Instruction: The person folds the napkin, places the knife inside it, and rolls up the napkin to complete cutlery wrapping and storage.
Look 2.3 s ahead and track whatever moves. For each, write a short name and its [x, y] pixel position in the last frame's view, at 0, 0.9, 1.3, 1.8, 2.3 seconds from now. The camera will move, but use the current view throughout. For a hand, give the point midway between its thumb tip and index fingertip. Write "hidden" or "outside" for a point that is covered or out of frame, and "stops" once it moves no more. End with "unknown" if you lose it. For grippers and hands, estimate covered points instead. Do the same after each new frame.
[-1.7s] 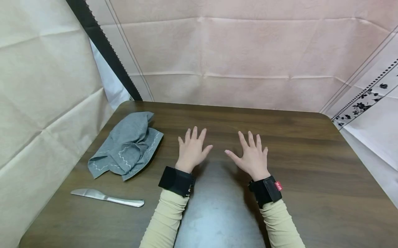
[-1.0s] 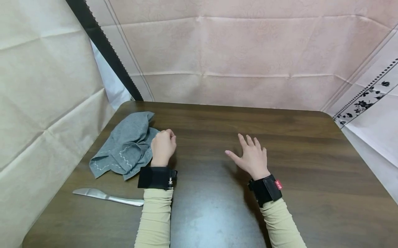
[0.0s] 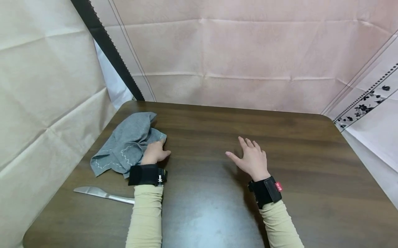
gray cloth napkin with white stitching: [129, 145] [137, 142] stops
left hand: [165, 145] [135, 145] [132, 146] [127, 139] [126, 136]
right hand: [233, 145] [233, 145] [233, 145] [233, 144] [176, 132]

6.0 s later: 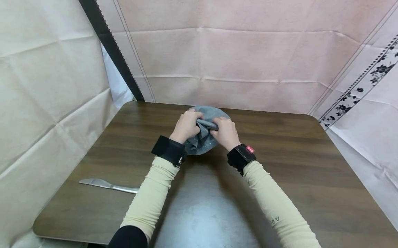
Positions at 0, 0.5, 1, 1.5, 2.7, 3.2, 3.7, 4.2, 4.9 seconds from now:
gray cloth napkin with white stitching: [205, 130] [220, 131] [227, 134] [223, 153] [222, 153] [221, 151] [218, 151] [219, 154] [217, 159]
left hand: [199, 123] [215, 125] [224, 126] [224, 122] [206, 170] [200, 166] [189, 163] [186, 166] [179, 167]
right hand: [211, 128] [227, 129] [234, 130] [238, 123] [239, 167] [242, 167] [247, 169] [252, 175] [265, 177]

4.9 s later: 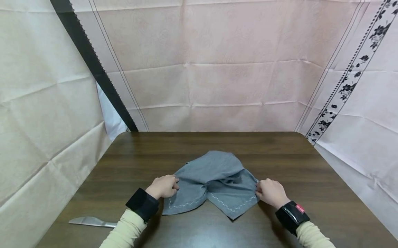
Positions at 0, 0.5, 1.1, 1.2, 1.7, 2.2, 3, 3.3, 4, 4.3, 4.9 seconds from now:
gray cloth napkin with white stitching: [213, 179] [217, 177] [219, 180] [219, 180] [219, 181] [222, 181] [224, 177] [222, 177] [220, 175] stops
left hand: [176, 190] [164, 189] [163, 185] [163, 184] [161, 185] [157, 181] [158, 169] [171, 168] [214, 201] [213, 206] [213, 207]
right hand: [260, 193] [273, 190] [281, 189] [282, 189] [281, 186] [285, 183] [285, 182] [265, 175] [242, 175] [241, 174] [241, 170]

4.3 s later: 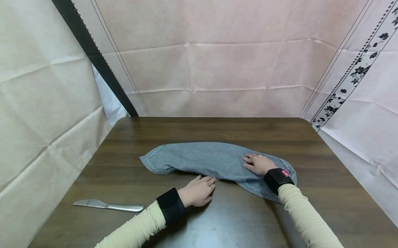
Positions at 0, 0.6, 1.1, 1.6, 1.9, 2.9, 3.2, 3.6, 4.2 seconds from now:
left hand: [212, 193] [212, 194] [212, 195] [212, 192] [215, 190] [209, 203] stops
right hand: [242, 162] [242, 158] [243, 156] [243, 154] [243, 154] [243, 153] [233, 156] [210, 185] [214, 167]

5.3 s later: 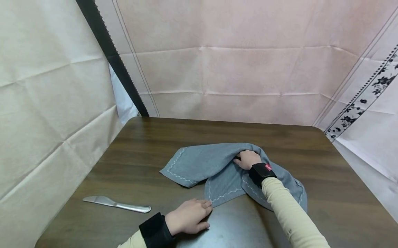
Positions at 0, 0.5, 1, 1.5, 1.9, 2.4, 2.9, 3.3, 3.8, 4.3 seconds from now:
gray cloth napkin with white stitching: [231, 171] [232, 174] [232, 176] [233, 177] [229, 179] [229, 181] [232, 183] [234, 184] [238, 185] [246, 186]
left hand: [210, 218] [201, 225] [199, 229] [197, 230] [201, 213] [206, 189] [201, 187] [198, 187] unknown
right hand: [234, 160] [239, 160] [241, 156] [245, 155] [237, 168] [242, 185] [256, 191] [265, 194] [280, 192] [297, 183]

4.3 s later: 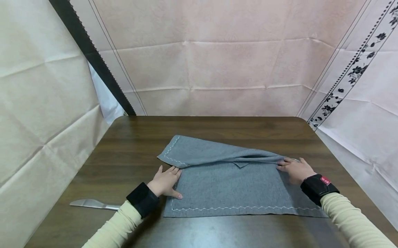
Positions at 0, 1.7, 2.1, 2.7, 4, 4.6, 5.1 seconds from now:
gray cloth napkin with white stitching: [234, 179] [224, 183] [222, 184] [223, 185] [223, 178] [220, 177] [221, 184]
left hand: [180, 184] [169, 190] [166, 190] [166, 191] [165, 189] [164, 188] [164, 192]
right hand: [282, 172] [276, 178] [267, 179] [217, 173] [225, 144] [233, 155] [250, 183]

